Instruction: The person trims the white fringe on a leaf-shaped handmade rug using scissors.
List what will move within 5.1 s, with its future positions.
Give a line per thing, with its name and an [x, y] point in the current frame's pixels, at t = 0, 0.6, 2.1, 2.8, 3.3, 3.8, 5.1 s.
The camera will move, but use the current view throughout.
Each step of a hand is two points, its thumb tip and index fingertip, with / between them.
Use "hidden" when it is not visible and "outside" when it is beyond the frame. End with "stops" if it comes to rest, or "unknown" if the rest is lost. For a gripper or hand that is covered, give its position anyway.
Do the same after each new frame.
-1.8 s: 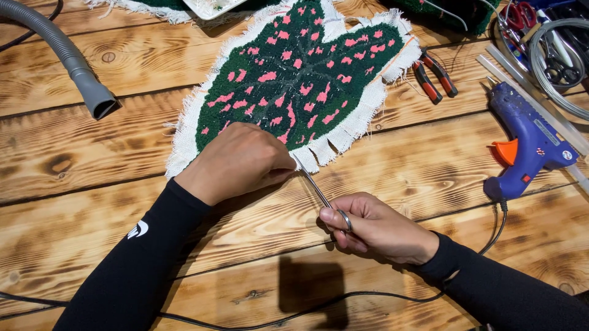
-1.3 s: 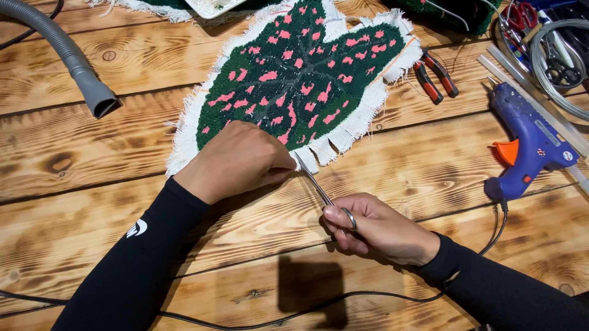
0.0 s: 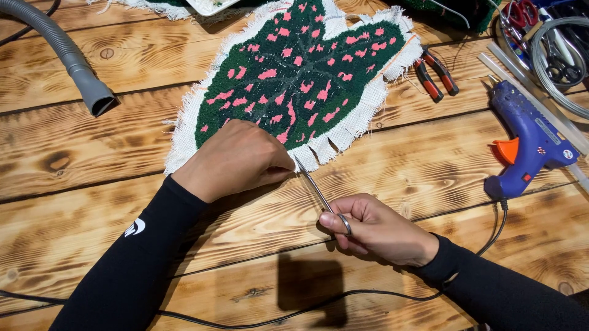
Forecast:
left hand: [288, 176]/[278, 173] [287, 176]/[279, 172] [284, 178]/[283, 174] [284, 178]/[281, 174] [278, 183]/[273, 157] [271, 179]/[268, 165] [267, 180]/[269, 175]
right hand: [324, 214]/[340, 235] [319, 215]/[333, 233] [317, 212]/[329, 231] [317, 208]/[331, 229] [324, 231]/[330, 246] [324, 230]/[338, 251] [327, 218]/[333, 244]

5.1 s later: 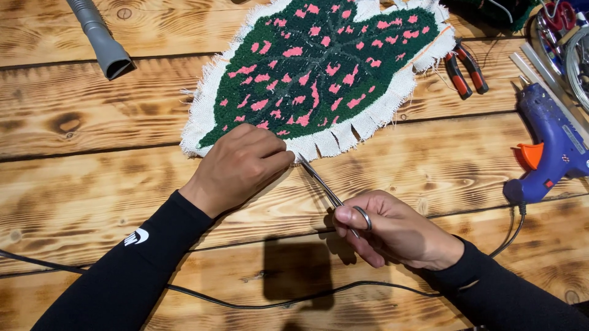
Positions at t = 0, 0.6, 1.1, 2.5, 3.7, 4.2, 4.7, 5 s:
small metal scissors: [329, 193] [328, 193] [321, 190] [315, 189] [314, 186] stops
right hand: [343, 209]/[347, 236] [339, 208]/[345, 237] [327, 207]/[335, 236] [316, 211]/[335, 236] [317, 204]/[332, 231] [320, 205]/[336, 231] [317, 205]/[329, 230] [315, 205]/[330, 230]

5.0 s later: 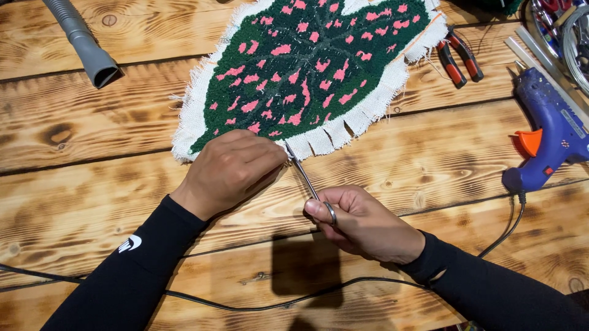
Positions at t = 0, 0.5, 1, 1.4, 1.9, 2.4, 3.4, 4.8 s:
small metal scissors: [308, 183] [310, 184] [310, 185] [319, 185] [312, 194] [316, 196] [316, 196] [304, 193]
left hand: [281, 168]/[281, 159] [279, 168]/[279, 158] [278, 170]/[277, 160] [277, 167]/[274, 144] [271, 162]/[265, 157] [275, 165]/[270, 164] [276, 172]/[276, 163] [273, 170]/[279, 162]
right hand: [310, 204]/[327, 228] [315, 202]/[332, 228] [312, 204]/[328, 228] [325, 201]/[337, 230] [320, 207]/[330, 238] [326, 209]/[332, 238] [327, 208]/[332, 238] [303, 212]/[325, 237]

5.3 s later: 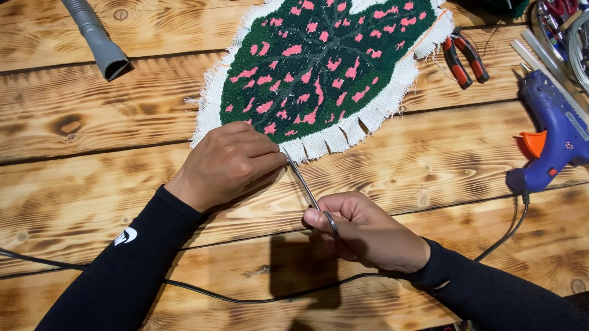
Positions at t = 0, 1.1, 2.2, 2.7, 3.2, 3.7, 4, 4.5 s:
left hand: [277, 169]/[281, 159] [278, 172]/[281, 162] [277, 176]/[279, 166] [278, 176]/[276, 167] [278, 176]/[275, 168] [277, 176]/[272, 168] [277, 176]/[272, 167] [276, 175]/[272, 158]

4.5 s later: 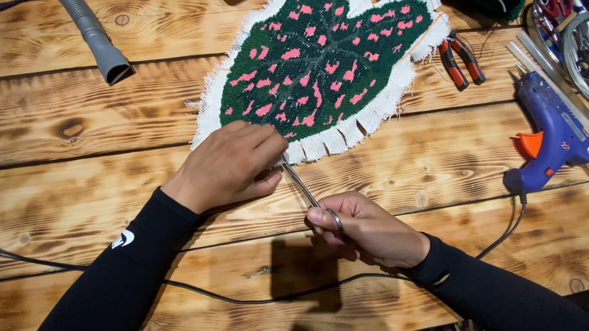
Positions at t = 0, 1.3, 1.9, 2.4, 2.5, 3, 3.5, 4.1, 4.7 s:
small metal scissors: [309, 194] [300, 198] [306, 201] [302, 197] [301, 197] [303, 196] [299, 197] [291, 196] [290, 196]
left hand: [278, 175]/[273, 158] [263, 172]/[259, 166] [258, 173]/[262, 166] [258, 173]/[262, 167] [258, 172]/[262, 166] [259, 171]/[263, 165] [261, 171]/[263, 163] [260, 174]/[265, 165] [262, 176]/[266, 168]
right hand: [311, 209]/[331, 234] [309, 211]/[319, 241] [315, 214]/[322, 243] [311, 211]/[319, 241] [312, 211]/[320, 242] [312, 213]/[320, 243] [302, 218]/[314, 245] [291, 218]/[302, 245] [289, 216]/[306, 242]

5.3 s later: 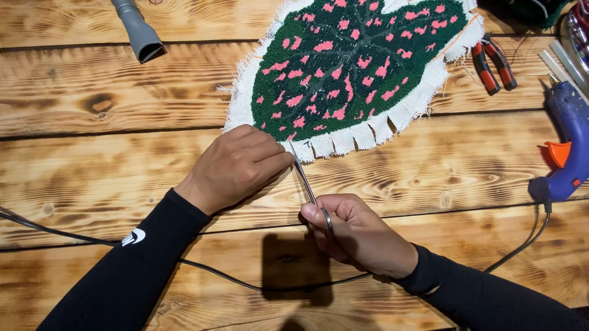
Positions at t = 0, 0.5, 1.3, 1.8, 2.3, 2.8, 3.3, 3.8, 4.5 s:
small metal scissors: [308, 187] [309, 186] [309, 189] [310, 191] [308, 190] [309, 189] [308, 190] [318, 193] [319, 204]
left hand: [281, 169]/[287, 160] [279, 170]/[287, 160] [282, 169]/[286, 162] [282, 170]/[285, 163] [282, 170]/[285, 162] [283, 169]/[282, 163] [283, 170]/[281, 164] [277, 169]/[278, 142] [276, 174]/[271, 169]
right hand: [307, 207]/[321, 233] [308, 205]/[322, 231] [309, 210]/[322, 237] [308, 211]/[326, 237] [306, 214]/[325, 238] [310, 209]/[323, 236] [307, 210]/[323, 235] [319, 212]/[331, 239] [327, 220]/[335, 250]

